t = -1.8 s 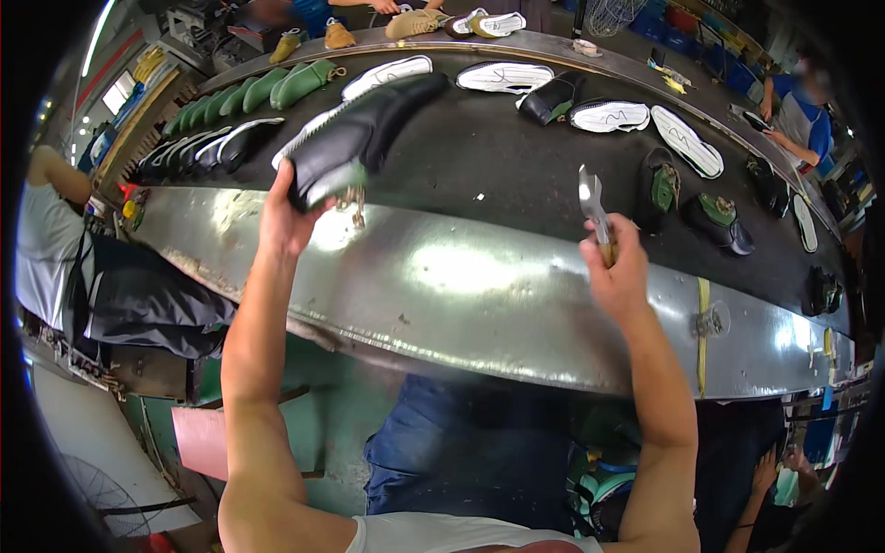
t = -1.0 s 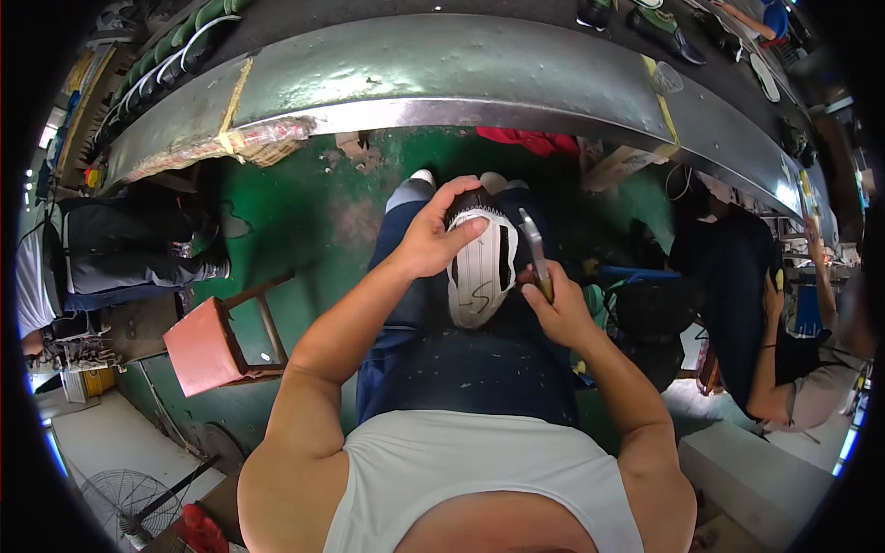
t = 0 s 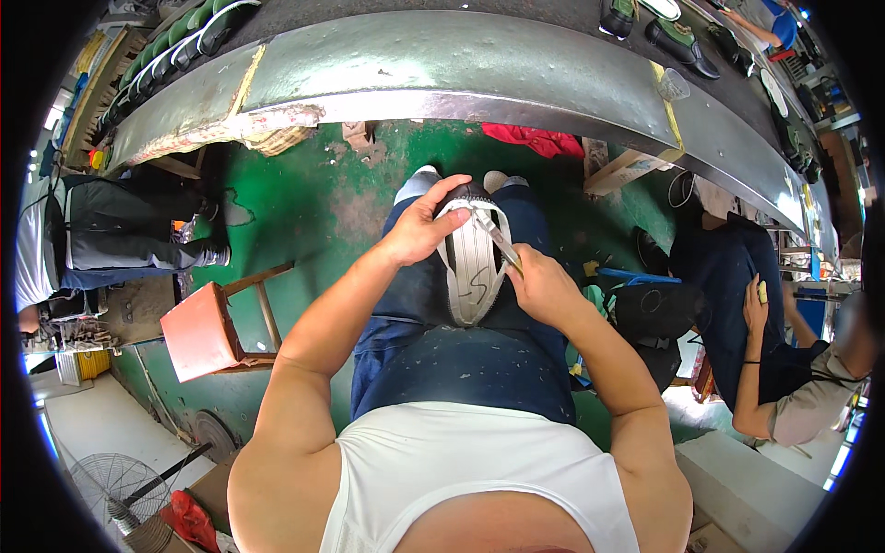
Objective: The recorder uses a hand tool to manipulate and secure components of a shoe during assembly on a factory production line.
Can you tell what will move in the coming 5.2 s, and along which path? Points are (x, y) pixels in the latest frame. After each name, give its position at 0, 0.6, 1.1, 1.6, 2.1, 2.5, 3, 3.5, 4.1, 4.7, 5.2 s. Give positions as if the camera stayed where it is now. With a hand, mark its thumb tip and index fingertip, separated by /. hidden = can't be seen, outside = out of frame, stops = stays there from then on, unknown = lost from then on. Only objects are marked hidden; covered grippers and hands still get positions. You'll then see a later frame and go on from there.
metal lasting pliers: (499, 241) (552, 240) (536, 273) (523, 285) (499, 286) (513, 265) (528, 255) (523, 222) (541, 257) (544, 267) (502, 262)
black shoe on green last: (473, 256) (484, 258) (499, 256) (509, 258) (497, 257) (498, 251) (498, 254) (498, 253) (499, 251) (487, 258) (483, 261)
left hand: (468, 211)/(472, 182) (484, 239)/(479, 191) (472, 269)/(491, 234) (483, 298)/(473, 243) (457, 243)/(470, 246) (465, 247)/(466, 237) (488, 260)/(498, 227) (496, 264)/(509, 231) (473, 294)/(467, 235) (491, 194)/(498, 222) (468, 234)/(480, 225)
right hand: (511, 269)/(517, 258) (527, 286)/(536, 261) (522, 278)/(520, 257) (545, 309)/(544, 279) (518, 313)/(524, 299) (534, 292)/(534, 265) (545, 281)/(549, 273) (534, 241)/(540, 239) (540, 283)/(540, 279) (549, 293)/(550, 282) (518, 290)/(530, 287)

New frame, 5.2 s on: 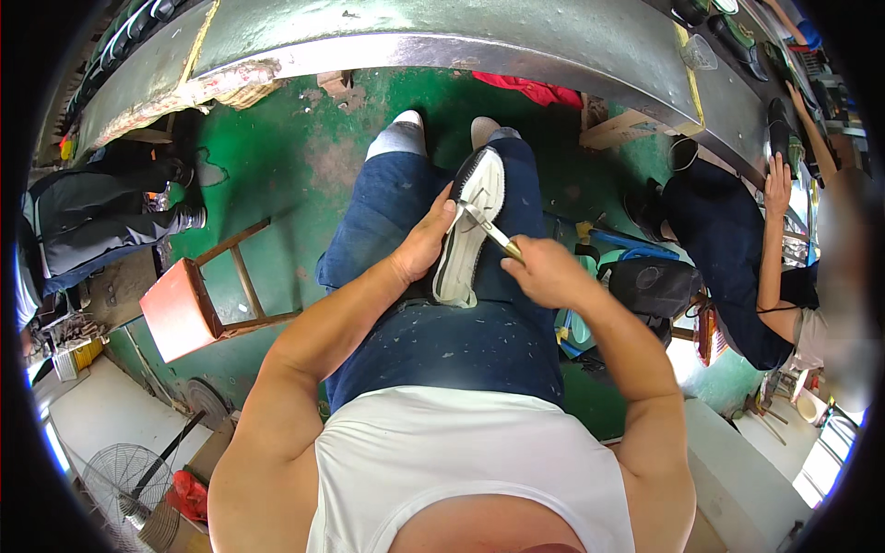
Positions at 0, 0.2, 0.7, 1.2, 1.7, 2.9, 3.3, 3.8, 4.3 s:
metal lasting pliers: (491, 229) (495, 232) (525, 242) (501, 208) (485, 259) (509, 244) (535, 194) outside outside
black shoe on green last: (469, 225) (471, 223) (474, 224) (469, 223) (476, 223) (477, 220) (464, 214) outside outside
left hand: (453, 196)/(467, 184) (471, 199)/(464, 174) (475, 210)/(488, 183) (481, 212)/(467, 182) (485, 216)/(482, 201) (461, 276)/(440, 207) (473, 183)/(475, 183) outside outside
right hand: (507, 263)/(521, 258) (496, 266)/(499, 258) (533, 259)/(518, 268) (519, 229)/(526, 238) (508, 288)/(514, 260) (519, 283)/(521, 283) (544, 227)/(547, 225) outside outside

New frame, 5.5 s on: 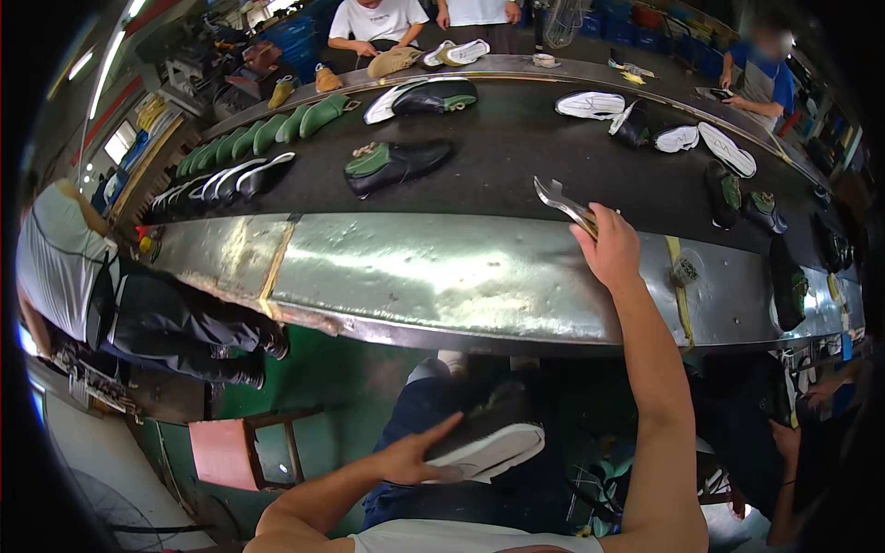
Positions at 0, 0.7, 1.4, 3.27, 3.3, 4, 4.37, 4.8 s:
metal lasting pliers: (567, 207) (525, 474) (491, 443) (554, 440) (555, 443) (494, 477) (512, 452) (532, 449)
black shoe on green last: (484, 440) (469, 464) (453, 470) (502, 457) (499, 459) (495, 450) stops
left hand: (454, 475)/(453, 418) (481, 432)/(482, 390) (457, 429)/(459, 401) (473, 475)/(495, 433) (474, 477)/(492, 432) (459, 433)/(477, 430) (468, 437)/(474, 424) (485, 452)/(494, 423)
right hand: (577, 233)/(594, 212) (519, 507)/(519, 492) (496, 470)/(499, 462) (536, 470)/(545, 459) (538, 476)/(547, 465) (506, 500)/(516, 493) (527, 478)/(534, 450) (537, 472)/(544, 473)

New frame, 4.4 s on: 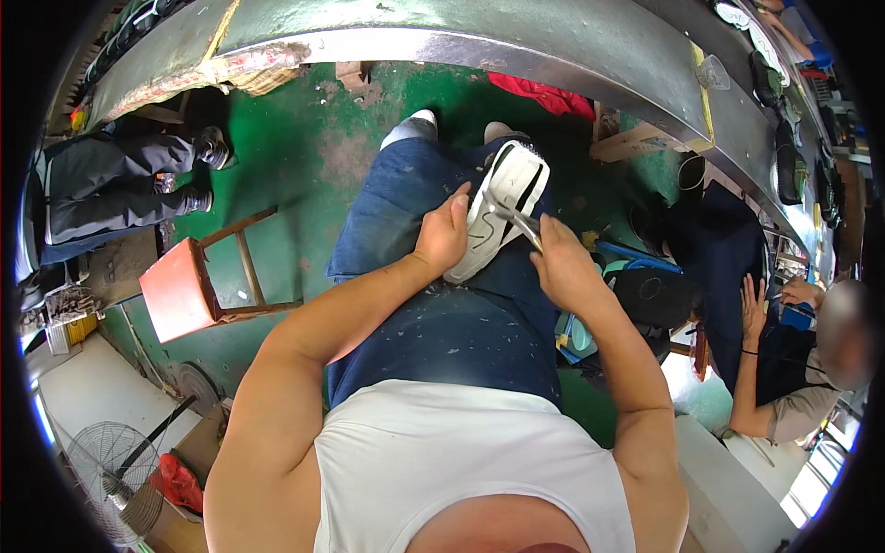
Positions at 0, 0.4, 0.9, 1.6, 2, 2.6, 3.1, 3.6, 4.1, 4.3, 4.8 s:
metal lasting pliers: (516, 221) (538, 221) (520, 194) (547, 244) (553, 244) (519, 221) (540, 212) (506, 219) (513, 224) (526, 235) (546, 173)
black shoe on green last: (495, 210) (494, 213) (496, 214) (496, 189) (484, 216) (493, 221) (500, 219) (485, 217) (489, 217) stops
left hand: (462, 199)/(465, 187) (482, 219)/(494, 184) (479, 241)/(483, 204) (456, 233)/(457, 166) (526, 153)/(507, 141) (482, 199)/(475, 198) (493, 191)/(480, 197) (485, 178)/(488, 180) (502, 177)/(497, 177) (509, 182)/(502, 180) (515, 189)/(497, 184)
right hand: (533, 257)/(541, 221) (545, 249)/(550, 254) (528, 224)/(539, 226) (544, 263)/(534, 264) (541, 279)/(540, 264) (528, 257)/(528, 253) (551, 239)/(557, 244) (505, 249)/(512, 251) (505, 244)/(496, 255) (533, 248)/(513, 252) (552, 192)/(548, 207)

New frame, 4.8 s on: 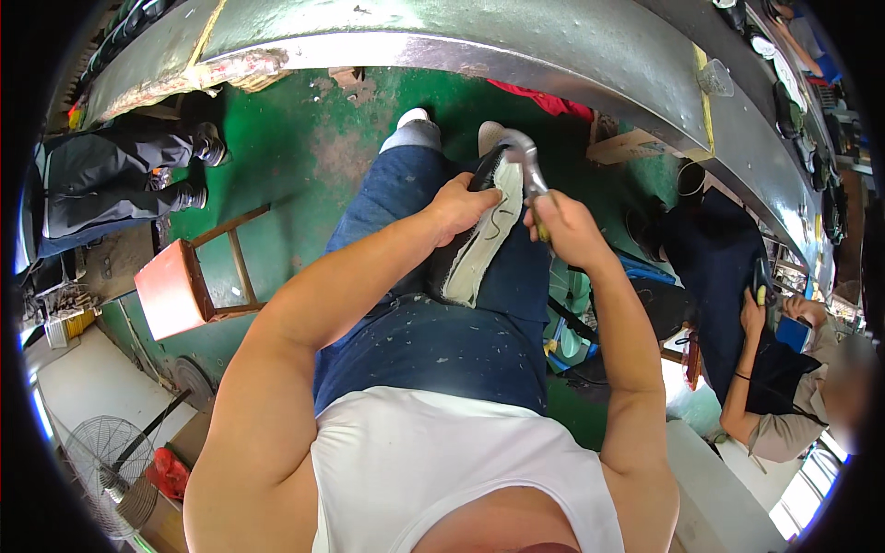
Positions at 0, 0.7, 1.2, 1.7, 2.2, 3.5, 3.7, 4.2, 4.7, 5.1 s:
metal lasting pliers: (532, 180) (504, 252) (488, 243) (505, 268) (483, 288) (508, 192) (534, 195) (634, 20) (622, 32) (623, 32)
black shoe on green last: (477, 228) (475, 228) (464, 225) (475, 231) (471, 228) (476, 223) (468, 222) (399, 65) outside outside
left hand: (501, 196)/(484, 189) (500, 200)/(486, 191) (486, 195)/(470, 185) (490, 225)/(474, 188) (481, 238)/(462, 186) (462, 285)/(439, 202) (479, 210)/(446, 188) outside/(439, 7) outside outside
right hand: (538, 200)/(534, 216) (525, 283)/(531, 258) (503, 273)/(509, 257) (519, 300)/(526, 289) (512, 313)/(519, 301) (516, 225)/(522, 240) (542, 212)/(537, 230) (635, 53)/(655, 42) stops

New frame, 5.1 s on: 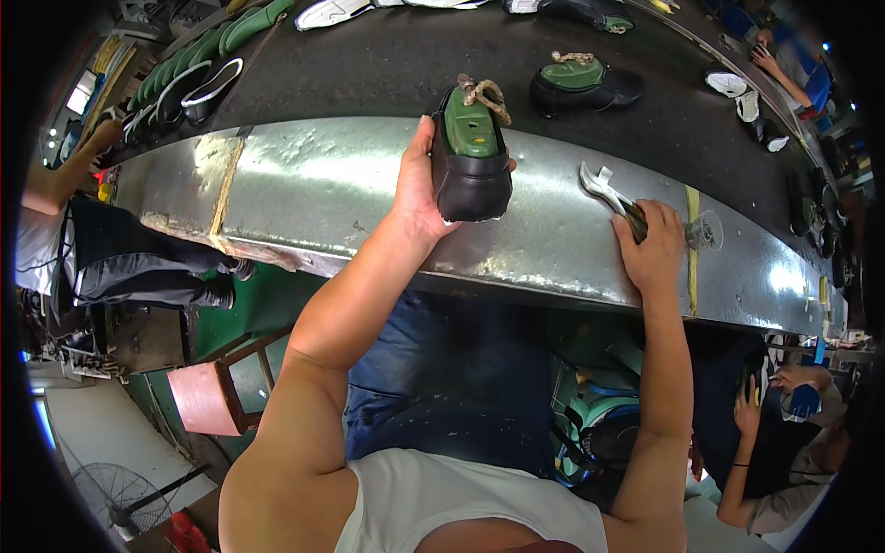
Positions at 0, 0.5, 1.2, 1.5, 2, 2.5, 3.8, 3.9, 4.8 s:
metal lasting pliers: (614, 200) (614, 206) (624, 221) (625, 227) (603, 195) (583, 290) (467, 422) (463, 420) (488, 423)
black shoe on green last: (472, 152) (518, 80) (542, 84) stops
black shoe with white insole: (333, 11) (333, 11) (333, 11) outside (294, 22) (439, 392) (433, 425) (429, 427) (440, 420)
left hand: (425, 116)/(487, 120) (523, 46)/(507, 60) (355, 7)/(309, 5) (351, 11)/(312, 14) (289, 81)/(303, 87) (409, 426)/(400, 357) (429, 393)/(431, 349) (426, 394)/(431, 353) (446, 374)/(453, 345)
right hand: (620, 221)/(641, 204) (621, 227)/(642, 211) (626, 240)/(648, 221) (629, 243)/(649, 224) (611, 216)/(633, 200) (578, 320)/(597, 300) (465, 456)/(461, 436) (463, 452)/(456, 436) (496, 448)/(498, 437)

